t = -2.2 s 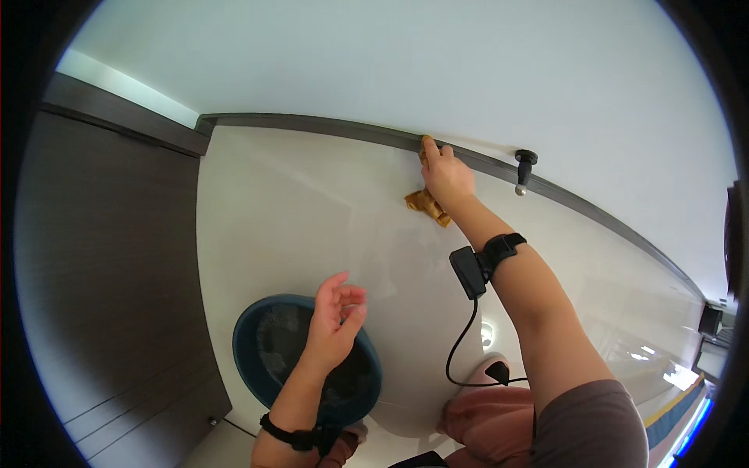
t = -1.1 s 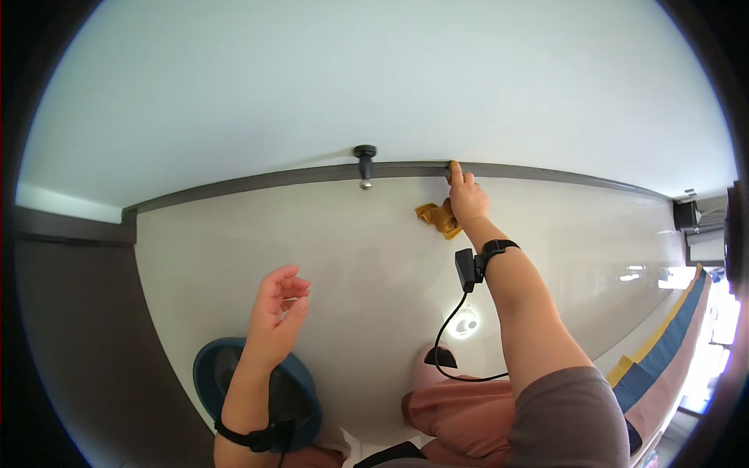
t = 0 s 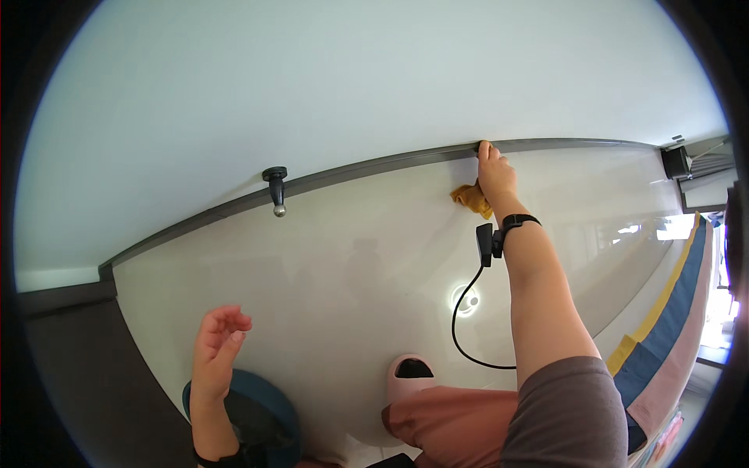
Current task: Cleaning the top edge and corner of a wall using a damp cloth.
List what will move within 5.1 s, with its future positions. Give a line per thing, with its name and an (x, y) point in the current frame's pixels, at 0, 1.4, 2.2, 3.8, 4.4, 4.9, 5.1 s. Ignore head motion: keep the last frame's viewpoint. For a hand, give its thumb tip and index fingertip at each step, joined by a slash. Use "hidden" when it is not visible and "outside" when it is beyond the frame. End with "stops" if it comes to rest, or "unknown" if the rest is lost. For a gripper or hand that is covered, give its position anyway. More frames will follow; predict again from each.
mustard yellow cloth: (473, 199) (507, 180) (317, 292) (230, 326) (235, 219) (227, 231) (240, 220)
left hand: (239, 331)/(236, 306) (241, 324)/(243, 300) (290, 360)/(284, 330) (220, 358)/(200, 333) (229, 389)/(216, 367) (212, 412)/(205, 391) (203, 419)/(194, 399)
right hand: (486, 162)/(489, 142) (532, 151)/(542, 150) (341, 287)/(303, 245) (214, 320)/(213, 300) (243, 203)/(241, 206) (254, 203)/(251, 205) (265, 203)/(258, 202)

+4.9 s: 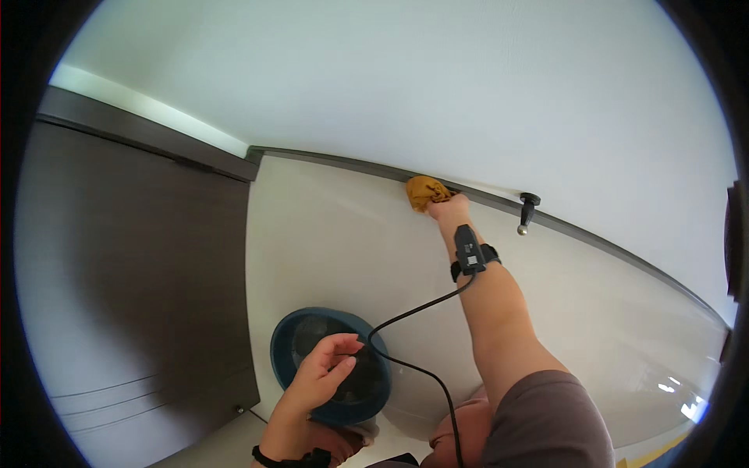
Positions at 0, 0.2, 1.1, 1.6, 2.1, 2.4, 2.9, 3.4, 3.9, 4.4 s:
mustard yellow cloth: (426, 193) (446, 194) (462, 193) (445, 195) (521, 218) (568, 238) (527, 218) (604, 255) (631, 275) (612, 257)
left hand: (364, 355)/(367, 332) (352, 358)/(355, 336) (387, 374)/(391, 353) (376, 379)/(381, 359) (366, 348)/(371, 334) (370, 330)/(373, 315) (379, 329)/(383, 314) (390, 320)/(393, 306) (394, 323)/(400, 306) (391, 332)/(396, 312)
right hand: (467, 189)/(459, 186) (478, 195)/(468, 189) (480, 191)/(476, 188) (460, 186)/(459, 187) (537, 210)/(528, 206) (586, 235)/(576, 229) (548, 219)/(535, 213) (622, 257)/(611, 248) (647, 284)/(640, 275) (627, 259)/(623, 256)

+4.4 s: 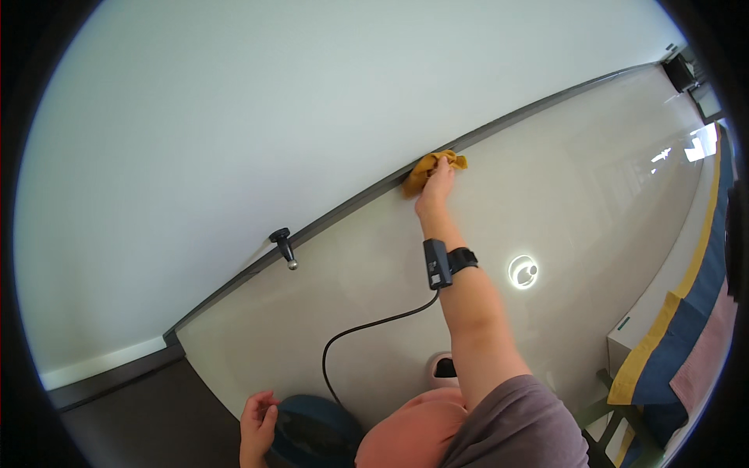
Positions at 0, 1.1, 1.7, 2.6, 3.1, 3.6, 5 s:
mustard yellow cloth: (428, 170) (485, 141) (452, 152) (367, 215) (287, 377) (321, 405) (309, 385)
left hand: (274, 405)/(268, 391) (290, 377)/(288, 360) (290, 388)/(286, 371) (295, 401)/(290, 386) (289, 414)/(291, 405) (303, 423)/(301, 420) (298, 387)/(308, 379)
right hand: (441, 156)/(442, 155) (493, 128)/(492, 132) (457, 142)/(459, 146) (374, 198)/(373, 199) (290, 385)/(279, 370) (324, 399)/(309, 391) (303, 373)/(304, 371)

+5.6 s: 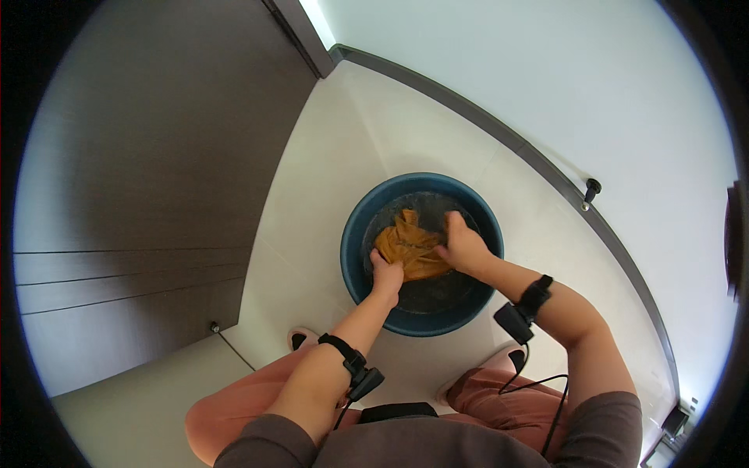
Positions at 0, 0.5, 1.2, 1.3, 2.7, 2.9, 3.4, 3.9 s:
mustard yellow cloth: (411, 247) (417, 259) (418, 246) (415, 247) (413, 256) (423, 262) (417, 254) (429, 243)
left hand: (397, 259)/(379, 244) (401, 248)/(404, 234) (401, 244)/(397, 243) (400, 246)/(395, 244) (400, 254)/(390, 241) (406, 248)/(405, 246) (411, 236)/(416, 235) (423, 258)/(426, 217)
right hand: (435, 244)/(445, 219) (426, 258)/(414, 245) (440, 257)/(434, 224) (438, 260)/(431, 226) (445, 244)/(433, 224) (424, 245)/(423, 238) (431, 243)/(437, 241) (433, 243)/(436, 221)

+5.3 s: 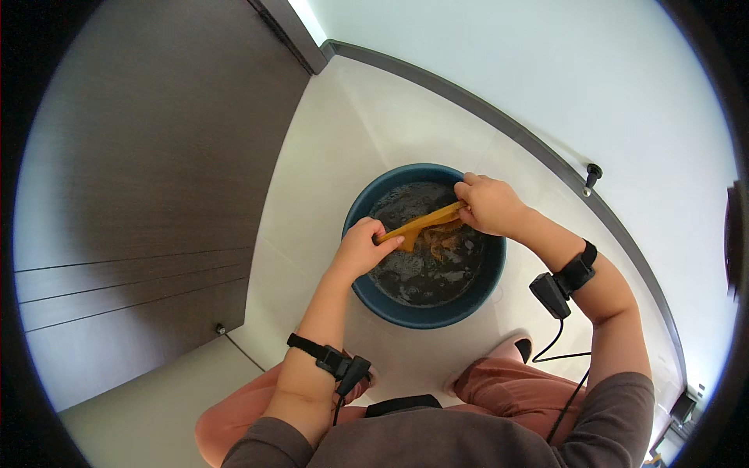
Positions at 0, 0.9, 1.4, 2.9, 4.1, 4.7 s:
mustard yellow cloth: (425, 225) (407, 195) (420, 231) (426, 206) (436, 224) (424, 238)
left hand: (397, 237)/(379, 236) (394, 200)/(370, 204) (406, 264)/(411, 259) (404, 193)/(400, 185) (421, 214)/(439, 212) (407, 218)/(411, 208)
right hand: (464, 209)/(465, 195) (455, 184)/(448, 174) (445, 244)/(444, 240) (429, 216)/(416, 190) (448, 199)/(431, 195) (433, 250)/(423, 222)

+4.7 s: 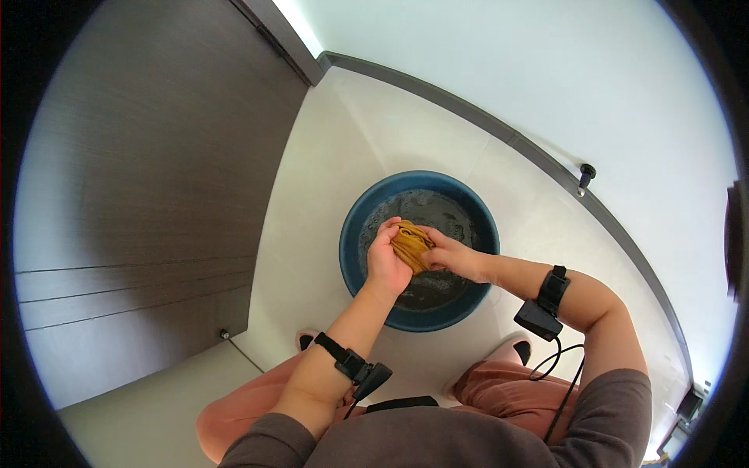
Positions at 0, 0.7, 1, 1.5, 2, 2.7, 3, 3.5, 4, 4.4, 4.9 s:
mustard yellow cloth: (412, 246) (431, 254) (432, 256) (426, 255) (428, 261) (422, 265) (417, 262) (416, 263) (417, 261) (417, 246) (415, 242)
left hand: (395, 226)/(399, 216) (419, 267)/(430, 225) (420, 270)/(417, 250) (430, 271)/(423, 259) (433, 278)/(425, 258) (419, 268)/(418, 240) (435, 271)/(428, 270) (435, 271)/(425, 272) (434, 267)/(430, 264) (431, 254)/(429, 251) (403, 226)/(407, 225)
right hand: (420, 257)/(412, 229) (440, 272)/(436, 268) (444, 271)/(436, 266) (435, 246)/(436, 242) (435, 249)/(435, 243) (436, 272)/(430, 263) (425, 255)/(421, 248) (418, 254)/(419, 245) (414, 252)/(417, 244) (417, 235)/(421, 230) (426, 263)/(428, 227)

